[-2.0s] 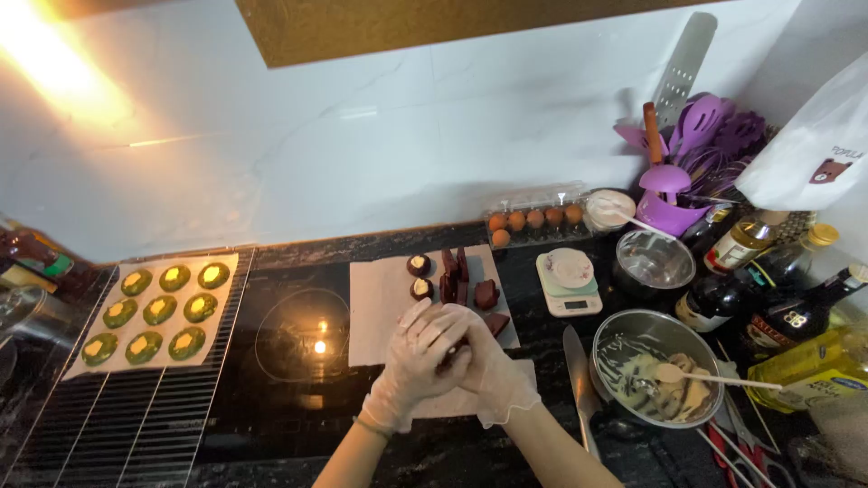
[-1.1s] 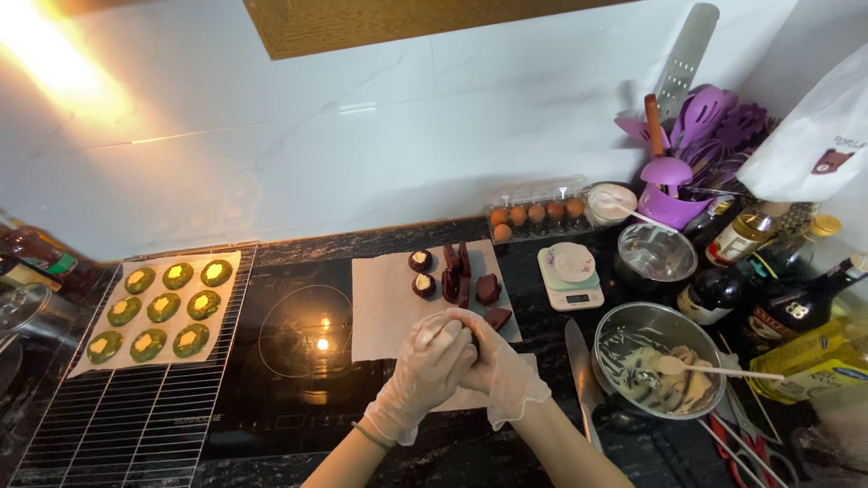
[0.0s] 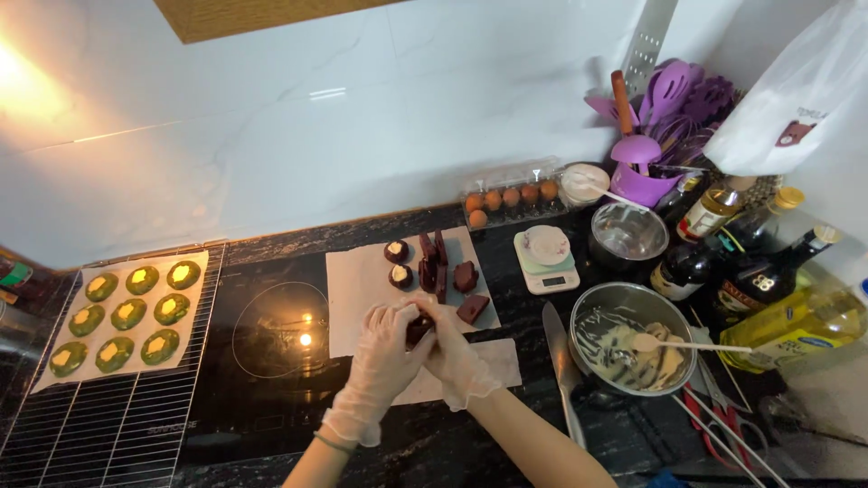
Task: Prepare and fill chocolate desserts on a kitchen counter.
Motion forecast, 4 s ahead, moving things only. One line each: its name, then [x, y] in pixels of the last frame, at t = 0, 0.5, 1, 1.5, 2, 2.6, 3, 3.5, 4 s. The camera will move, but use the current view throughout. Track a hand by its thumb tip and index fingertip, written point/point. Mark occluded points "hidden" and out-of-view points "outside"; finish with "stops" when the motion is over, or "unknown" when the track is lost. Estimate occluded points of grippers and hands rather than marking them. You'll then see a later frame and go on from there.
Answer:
dark chocolate dough ball: [419, 329] [442, 321] [450, 302] [452, 292] [450, 292] [461, 298] [455, 289] [454, 308] [461, 280]
left hand: [432, 337]/[417, 311] [437, 343]/[438, 311] [443, 320]/[450, 295] [453, 319]/[458, 300] [430, 316]/[457, 290] [470, 328]/[474, 294] [447, 313]/[462, 286] [453, 325]/[456, 316] [439, 306]/[467, 280]
right hand: [426, 301]/[412, 302] [432, 288]/[427, 296] [451, 259]/[430, 272] [462, 258]/[449, 273] [455, 244]/[418, 265] [458, 255]/[439, 273] [456, 248]/[430, 266] [448, 269]/[431, 285] [465, 238]/[433, 249]

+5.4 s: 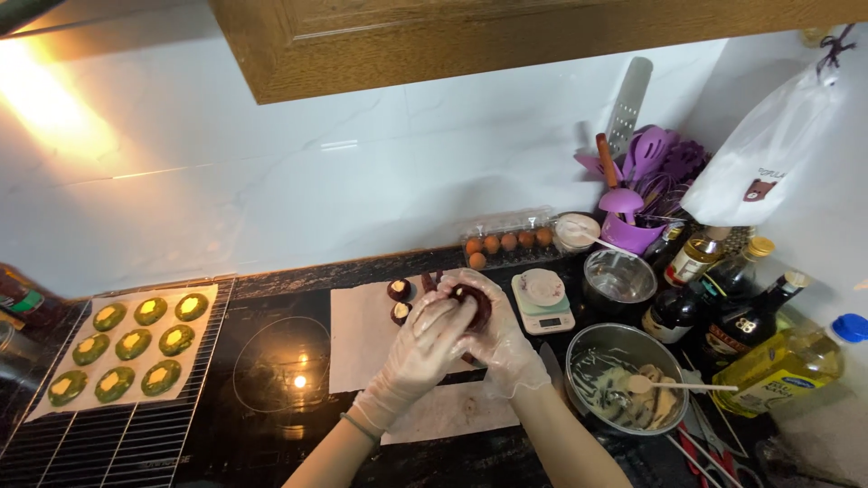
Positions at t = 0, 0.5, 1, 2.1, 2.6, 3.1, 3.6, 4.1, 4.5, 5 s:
dark chocolate dough ball: [469, 308] [467, 309] [465, 311] [469, 301] [475, 303] [467, 307] [457, 311] [460, 307] [455, 320] [460, 300]
left hand: [471, 340]/[470, 303] [472, 335]/[474, 309] [467, 357]/[467, 302] [475, 330]/[474, 298] [472, 342]/[473, 295] [459, 331]/[472, 313] [469, 339]/[461, 309] [466, 343]/[457, 295] [456, 347]/[464, 326] [452, 329]/[462, 299]
right hand: [468, 273]/[458, 283] [469, 274]/[458, 281] [465, 278]/[451, 289] [476, 265]/[455, 273] [481, 268]/[465, 274] [462, 274]/[454, 282] [460, 277]/[441, 289] [465, 273]/[452, 278] [456, 290]/[439, 302] [483, 258]/[439, 280]

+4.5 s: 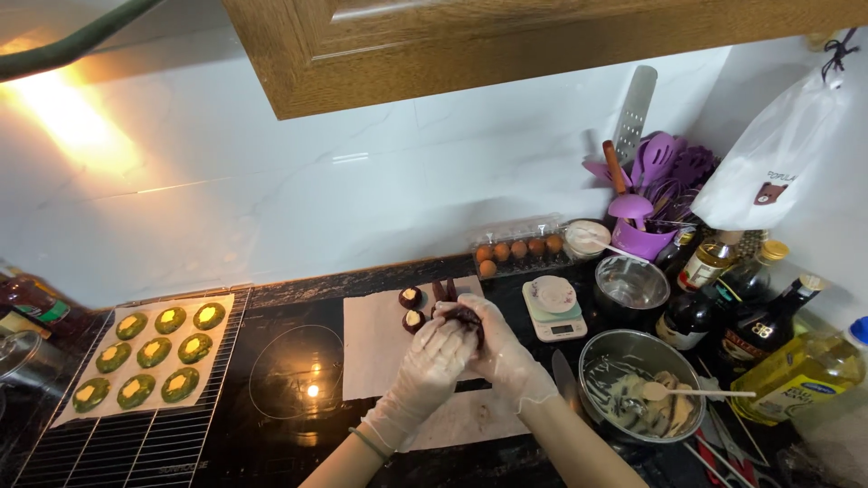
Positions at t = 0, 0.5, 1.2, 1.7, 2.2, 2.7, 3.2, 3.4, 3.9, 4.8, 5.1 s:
dark chocolate dough ball: [462, 327] [467, 306] [465, 317] [465, 312] [460, 302] [465, 309] [465, 313] [468, 315] [466, 310] [465, 322] [464, 305]
left hand: [464, 353]/[471, 332] [459, 335]/[469, 305] [478, 343]/[472, 297] [469, 335]/[473, 321] [471, 327]/[471, 297] [473, 342]/[486, 313] [475, 351]/[472, 305] [449, 342]/[471, 322] [472, 338]/[481, 319] [463, 340]/[473, 325] [451, 333]/[472, 307]
right hand: [463, 297]/[446, 309] [489, 264]/[446, 287] [475, 286]/[452, 290] [471, 288]/[451, 292] [471, 271]/[455, 286] [473, 285]/[461, 292] [478, 286]/[456, 290] [467, 283]/[459, 292] [477, 292]/[460, 293] [463, 291]/[447, 303] [480, 273]/[452, 276]

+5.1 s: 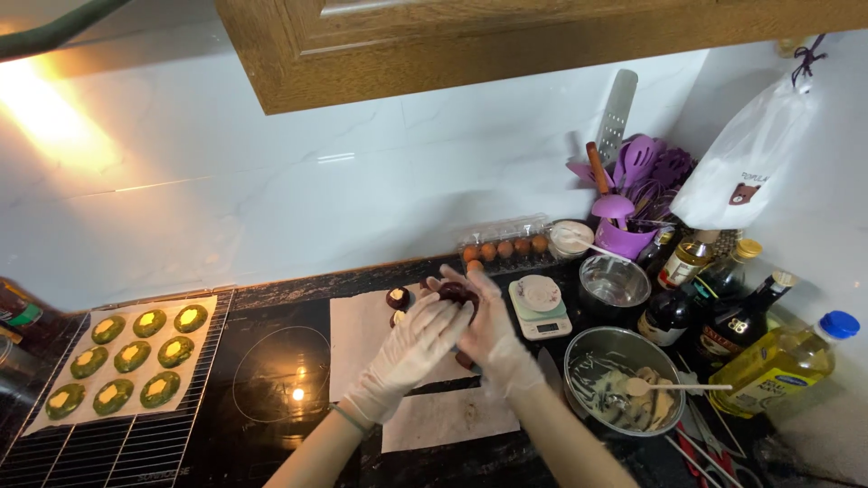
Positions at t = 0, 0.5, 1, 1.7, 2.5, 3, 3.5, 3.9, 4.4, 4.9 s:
dark chocolate dough ball: [457, 302] [456, 323] [456, 319] [462, 315] [467, 322] [469, 334] [467, 322] [464, 331] [469, 321] [477, 329]
left hand: [444, 331]/[465, 304] [463, 347]/[466, 325] [463, 347]/[463, 314] [446, 334]/[464, 310] [448, 346]/[469, 323] [466, 360]/[472, 342] [476, 350]/[476, 320] [472, 361]/[473, 331] [477, 350]/[484, 318] [451, 340]/[476, 313]
right hand: [473, 271]/[445, 273] [455, 293]/[438, 304] [460, 283]/[444, 295] [471, 278]/[440, 294] [470, 282]/[438, 293] [458, 302]/[443, 319] [471, 288]/[445, 293] [462, 299]/[442, 313] [480, 287]/[453, 296] [476, 292]/[454, 306]

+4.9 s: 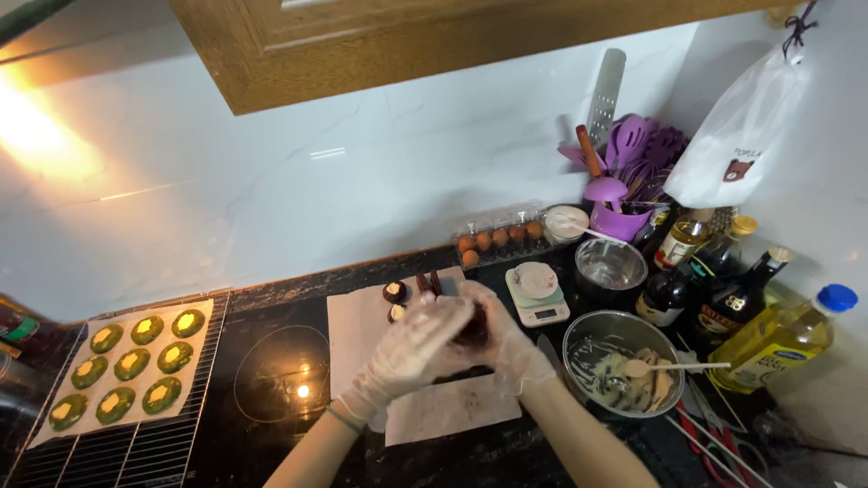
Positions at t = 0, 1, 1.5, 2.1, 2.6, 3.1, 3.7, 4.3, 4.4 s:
dark chocolate dough ball: [468, 323] [469, 313] [458, 315] [456, 317] [462, 319] [459, 302] [462, 325] stops
left hand: [442, 335]/[464, 307] [456, 340]/[487, 316] [477, 341]/[482, 303] [452, 346]/[469, 322] [466, 374]/[477, 321] [456, 329]/[454, 289] [464, 348]/[478, 326] [456, 338]/[473, 309] [459, 344]/[473, 317]
right hand: [466, 285]/[445, 300] [466, 282]/[450, 297] [463, 290]/[445, 293] [448, 289]/[432, 303] [456, 289]/[449, 304] [477, 264]/[442, 275] [459, 286]/[443, 296] [468, 282]/[442, 293] [461, 290]/[442, 300]

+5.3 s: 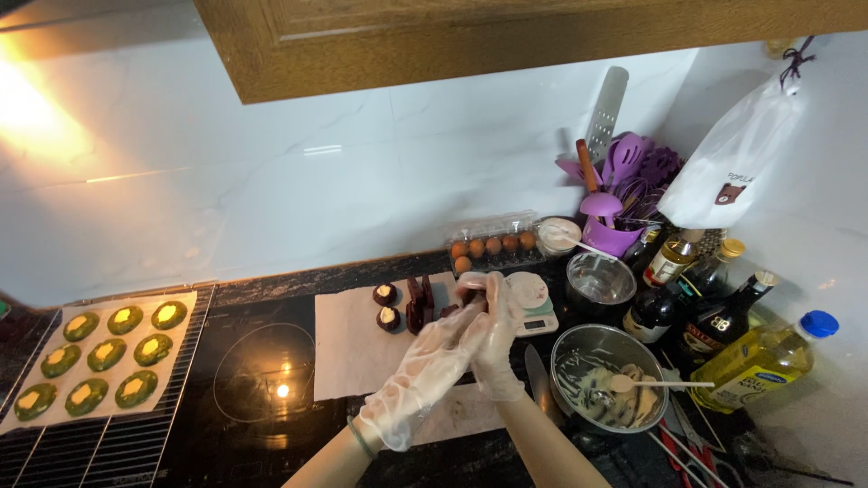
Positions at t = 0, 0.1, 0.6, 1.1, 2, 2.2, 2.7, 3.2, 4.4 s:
dark chocolate dough ball: [475, 302] [471, 308] [464, 327] [459, 322] [461, 316] [458, 315] [457, 324] [458, 323] [449, 337]
left hand: [481, 332]/[475, 304] [459, 322]/[459, 303] [477, 339]/[469, 320] [467, 336]/[467, 313] [457, 349]/[465, 314] [465, 346]/[465, 312] [470, 340]/[463, 320] [462, 352]/[469, 328] [453, 360]/[456, 337]
right hand: [492, 279]/[466, 287] [487, 277]/[461, 282] [471, 300]/[445, 298] [472, 290]/[458, 305] [473, 278]/[441, 288] [472, 282]/[439, 293] [479, 292]/[447, 300] [464, 285]/[439, 295] [450, 306]/[442, 313]

